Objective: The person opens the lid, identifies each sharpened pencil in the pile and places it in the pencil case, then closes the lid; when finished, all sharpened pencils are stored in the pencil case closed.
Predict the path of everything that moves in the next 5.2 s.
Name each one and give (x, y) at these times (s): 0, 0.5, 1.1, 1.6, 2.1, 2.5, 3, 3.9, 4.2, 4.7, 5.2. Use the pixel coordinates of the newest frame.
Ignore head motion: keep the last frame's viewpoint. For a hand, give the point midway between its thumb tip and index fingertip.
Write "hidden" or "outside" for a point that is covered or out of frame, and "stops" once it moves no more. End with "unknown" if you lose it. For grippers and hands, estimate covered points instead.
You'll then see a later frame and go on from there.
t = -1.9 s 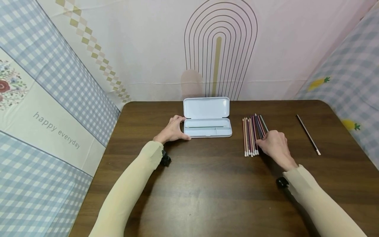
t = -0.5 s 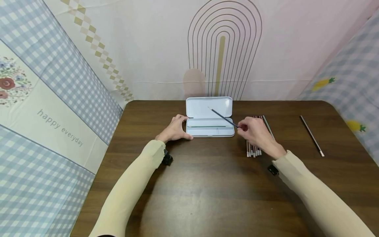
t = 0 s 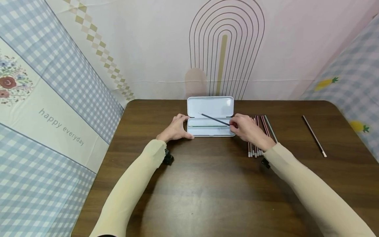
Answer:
dark blue pencil: (220, 121) (212, 121) (210, 124) stops
right hand: (232, 127) (226, 124) (223, 124) (222, 125) (222, 124) (222, 124) (221, 122) (237, 122) (247, 125) (257, 134) (256, 143)

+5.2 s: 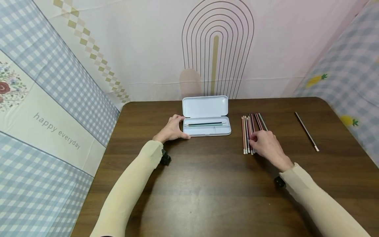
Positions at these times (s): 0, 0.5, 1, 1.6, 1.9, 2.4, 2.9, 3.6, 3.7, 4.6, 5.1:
yellow pencil: (250, 133) (250, 133) (251, 134) (251, 134) (252, 133) (254, 132) (255, 129) (248, 121) (246, 121) (222, 120) (214, 119)
right hand: (251, 140) (253, 142) (257, 145) (259, 145) (258, 144) (258, 145) (259, 142) (256, 133) (253, 132) (234, 126) (226, 124)

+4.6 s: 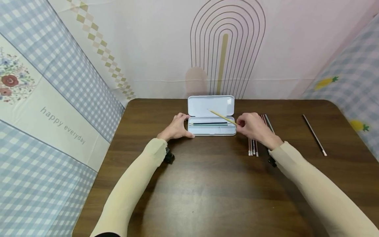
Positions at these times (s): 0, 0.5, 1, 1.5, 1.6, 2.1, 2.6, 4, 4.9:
yellow pencil: (227, 120) (219, 119) (212, 119) (210, 122) stops
right hand: (240, 127) (232, 124) (228, 121) (226, 121) (225, 121) (223, 121) (221, 121) (227, 118) (257, 139)

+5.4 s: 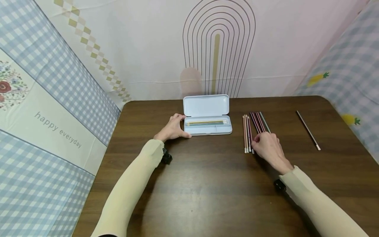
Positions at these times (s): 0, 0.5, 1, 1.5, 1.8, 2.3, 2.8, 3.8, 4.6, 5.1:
red pencil: (250, 134) (252, 134) (253, 133) (255, 132) (255, 131) (252, 126) (242, 125) (219, 122) (208, 120) (207, 120)
right hand: (255, 143) (257, 146) (257, 146) (256, 145) (257, 144) (257, 141) (249, 133) (230, 126) (221, 120) (220, 120)

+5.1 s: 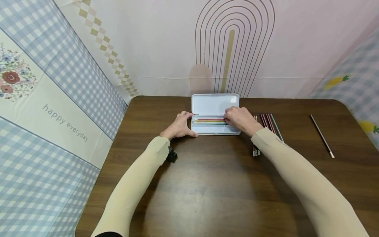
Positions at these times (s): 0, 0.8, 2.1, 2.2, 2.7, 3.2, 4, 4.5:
black and white striped pencil: (258, 136) (258, 136) (258, 136) (258, 136) (258, 135) (259, 136) (262, 134) (263, 130)
right hand: (228, 120) (228, 119) (259, 136) (260, 137) (260, 141) (262, 143) (265, 144) (266, 139)

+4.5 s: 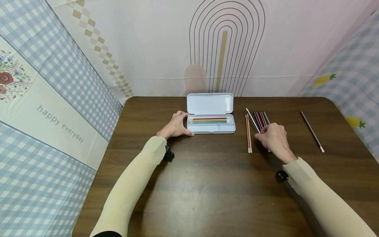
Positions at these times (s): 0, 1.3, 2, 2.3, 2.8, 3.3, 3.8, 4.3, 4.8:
black and white striped pencil: (256, 127) (222, 119) (210, 118) stops
right hand: (259, 136) (233, 124) (224, 121) (223, 120) (221, 121) (220, 122) (220, 119) (230, 116) (245, 125)

